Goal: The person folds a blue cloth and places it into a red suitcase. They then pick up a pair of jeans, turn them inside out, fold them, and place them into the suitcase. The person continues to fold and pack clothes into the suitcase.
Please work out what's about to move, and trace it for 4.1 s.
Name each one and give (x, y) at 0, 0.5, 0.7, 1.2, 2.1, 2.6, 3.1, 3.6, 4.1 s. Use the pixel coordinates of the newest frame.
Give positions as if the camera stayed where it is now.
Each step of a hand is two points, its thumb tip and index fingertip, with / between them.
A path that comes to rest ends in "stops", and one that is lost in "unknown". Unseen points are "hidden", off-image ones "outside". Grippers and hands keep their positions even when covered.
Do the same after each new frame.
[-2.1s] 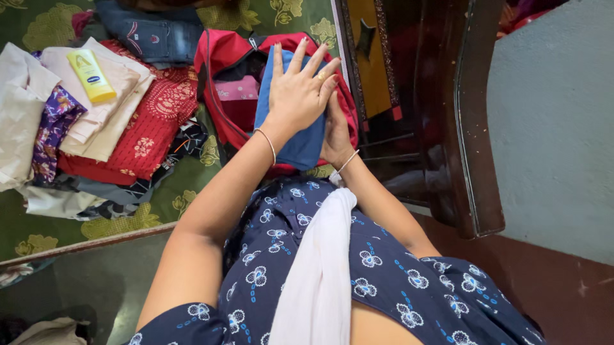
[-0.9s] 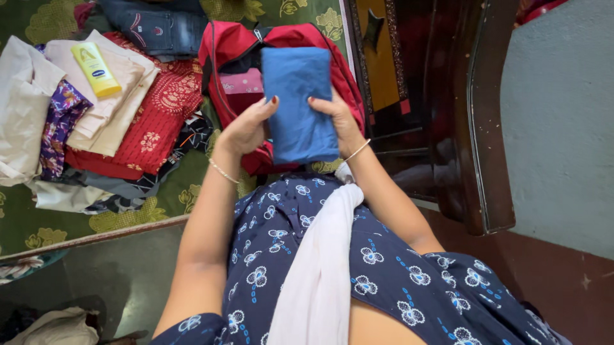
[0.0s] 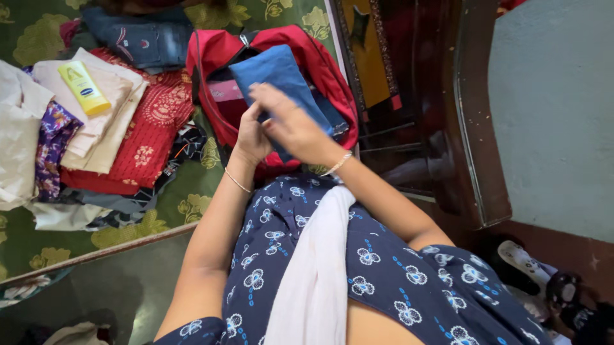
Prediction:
folded blue cloth: (280, 96) (270, 108) (264, 103) (252, 99) (271, 118) (275, 122) (273, 119) (285, 116) (287, 107)
left hand: (260, 94)/(282, 90) (246, 98)/(273, 87) (234, 98)/(264, 87) (248, 103)/(246, 87) (238, 106)/(242, 102) (245, 111)/(245, 107) (247, 111)/(246, 106) (251, 109)/(257, 103) (244, 105)/(261, 98)
right hand: (270, 122)/(257, 92) (257, 95)/(256, 70) (305, 72)/(283, 79) (292, 97)/(277, 94) (300, 107)/(294, 103) (331, 81)/(330, 81) (313, 86)/(322, 91) (329, 81)/(309, 93) (301, 122)/(281, 144)

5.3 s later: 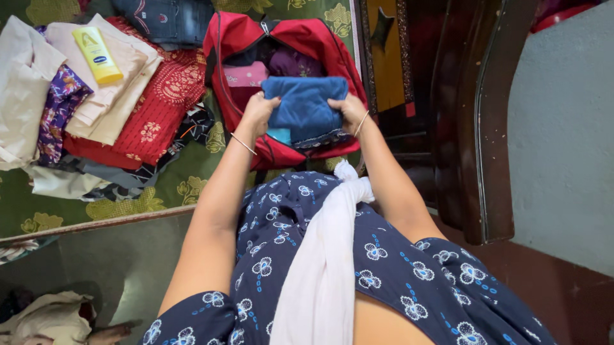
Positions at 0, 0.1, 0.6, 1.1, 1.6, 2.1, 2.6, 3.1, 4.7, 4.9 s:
folded blue cloth: (304, 106) (305, 111) (293, 115) (260, 75) (254, 80) (255, 84) (251, 83) (260, 86) (258, 74) (258, 74)
left hand: (282, 97)/(282, 91) (282, 103)/(282, 98) (266, 111)/(263, 104) (231, 69)/(222, 64) (231, 82)/(220, 76) (250, 98)/(250, 80) (250, 105)/(248, 85) (255, 108)/(257, 83) (273, 162)/(267, 159) (276, 161)/(278, 164)
right hand: (325, 98)/(323, 84) (320, 105)/(320, 91) (306, 115)/(313, 110) (280, 89)/(290, 79) (274, 98)/(278, 88) (268, 105)/(258, 90) (259, 93)/(252, 81) (303, 101)/(293, 82) (283, 168)/(290, 169) (283, 163)/(290, 163)

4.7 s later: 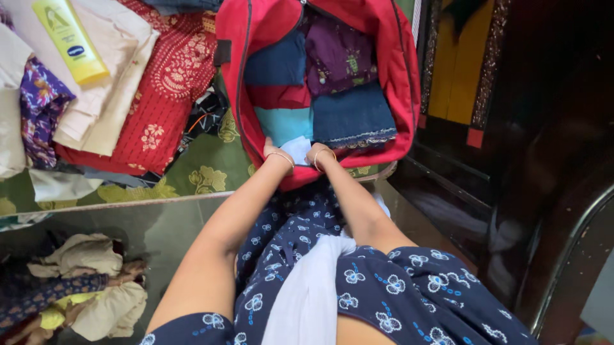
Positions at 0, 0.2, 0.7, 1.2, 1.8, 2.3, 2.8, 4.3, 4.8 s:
blue jeans with embroidered pockets: (182, 5) (182, 5) (182, 5) (182, 5) outside outside outside (15, 184) (216, 152)
left hand: (291, 173)/(284, 162) (295, 164)/(296, 161) (307, 136)/(311, 130) (177, 61)/(178, 50) (211, 31)/(202, 4) (202, 27)/outside (194, 37)/(150, 1) unknown
right hand: (302, 159)/(310, 157) (303, 157)/(311, 153) (316, 116)/(321, 85) (318, 137)/(339, 97) (310, 140)/(337, 105) (308, 133)/(333, 97) (222, 27)/outside (420, 52)/(413, 39) (493, 87)/(493, 57)

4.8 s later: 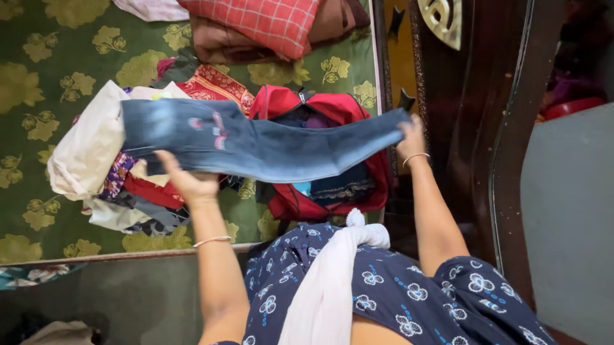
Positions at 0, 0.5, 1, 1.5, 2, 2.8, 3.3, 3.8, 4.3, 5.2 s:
blue jeans with embroidered pockets: (254, 147) (306, 141) (290, 167) (346, 165) (323, 174) (319, 164) (320, 167) (312, 170) (326, 164) (322, 162)
left hand: (159, 154)/(173, 135) (292, 149)/(289, 132) (177, 138)/(192, 117) (315, 149)/(317, 127) (312, 165)/(314, 169) (324, 185)/(326, 179) (319, 182)/(318, 190) (308, 167)/(301, 185) (318, 167)/(320, 175) (319, 169)/(319, 173)
right hand: (402, 139)/(396, 124) (290, 176)/(313, 127) (388, 127)/(403, 73) (385, 126)/(372, 95) (336, 171)/(328, 154) (325, 174)/(327, 168) (328, 179)/(330, 174) (318, 180)/(315, 176) (321, 179)/(334, 175) (323, 170)/(331, 167)

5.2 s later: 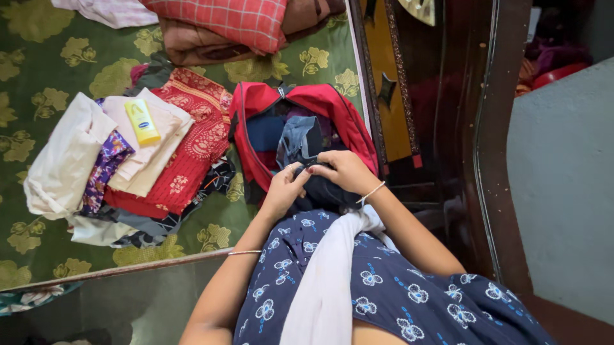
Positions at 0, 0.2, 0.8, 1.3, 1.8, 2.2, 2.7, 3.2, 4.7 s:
blue jeans with embroidered pockets: (312, 163) (304, 157) (301, 154) (295, 140) (308, 150) (310, 182) (294, 186) (302, 172) (304, 173)
left hand: (310, 170)/(310, 174) (306, 165)/(312, 168) (304, 164)/(310, 169) (296, 144)/(301, 154) (297, 136)/(288, 127) (322, 163)/(311, 131) (260, 174)/(260, 143) (247, 158)/(245, 147) (253, 156)/(258, 137)
right hand: (313, 171)/(321, 167) (313, 169)/(318, 166) (307, 167)/(315, 165) (299, 162)/(308, 165) (307, 195)/(309, 186) (297, 245)/(292, 236) (323, 194)/(331, 189) (339, 176)/(344, 169) (331, 183)/(336, 177)

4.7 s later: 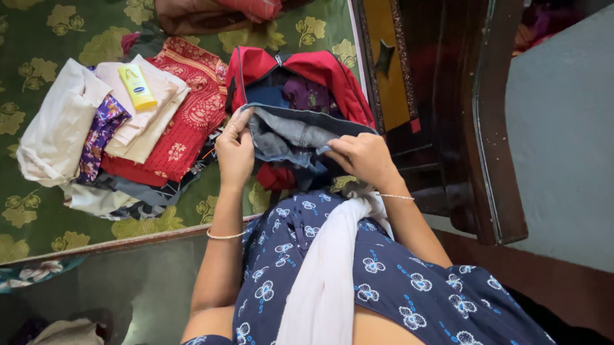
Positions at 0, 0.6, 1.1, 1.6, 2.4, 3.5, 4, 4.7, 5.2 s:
blue jeans with embroidered pockets: (299, 144) (300, 121) (306, 109) (325, 127) (294, 129) (312, 121) (308, 134) (309, 132) (304, 129)
left hand: (247, 128)/(252, 108) (255, 130)/(254, 84) (279, 119)/(276, 94) (309, 135)/(307, 125) (295, 115)/(293, 114) (311, 132)/(307, 134) (312, 153)/(305, 148) (305, 143)/(304, 136) (303, 142)/(300, 137)
right hand: (326, 154)/(331, 147) (339, 124)/(341, 116) (331, 117)/(332, 107) (348, 128)/(349, 119) (297, 177)/(291, 171) (323, 131)/(327, 127) (322, 148)/(322, 140) (319, 149)/(318, 131) (321, 146)/(316, 132)

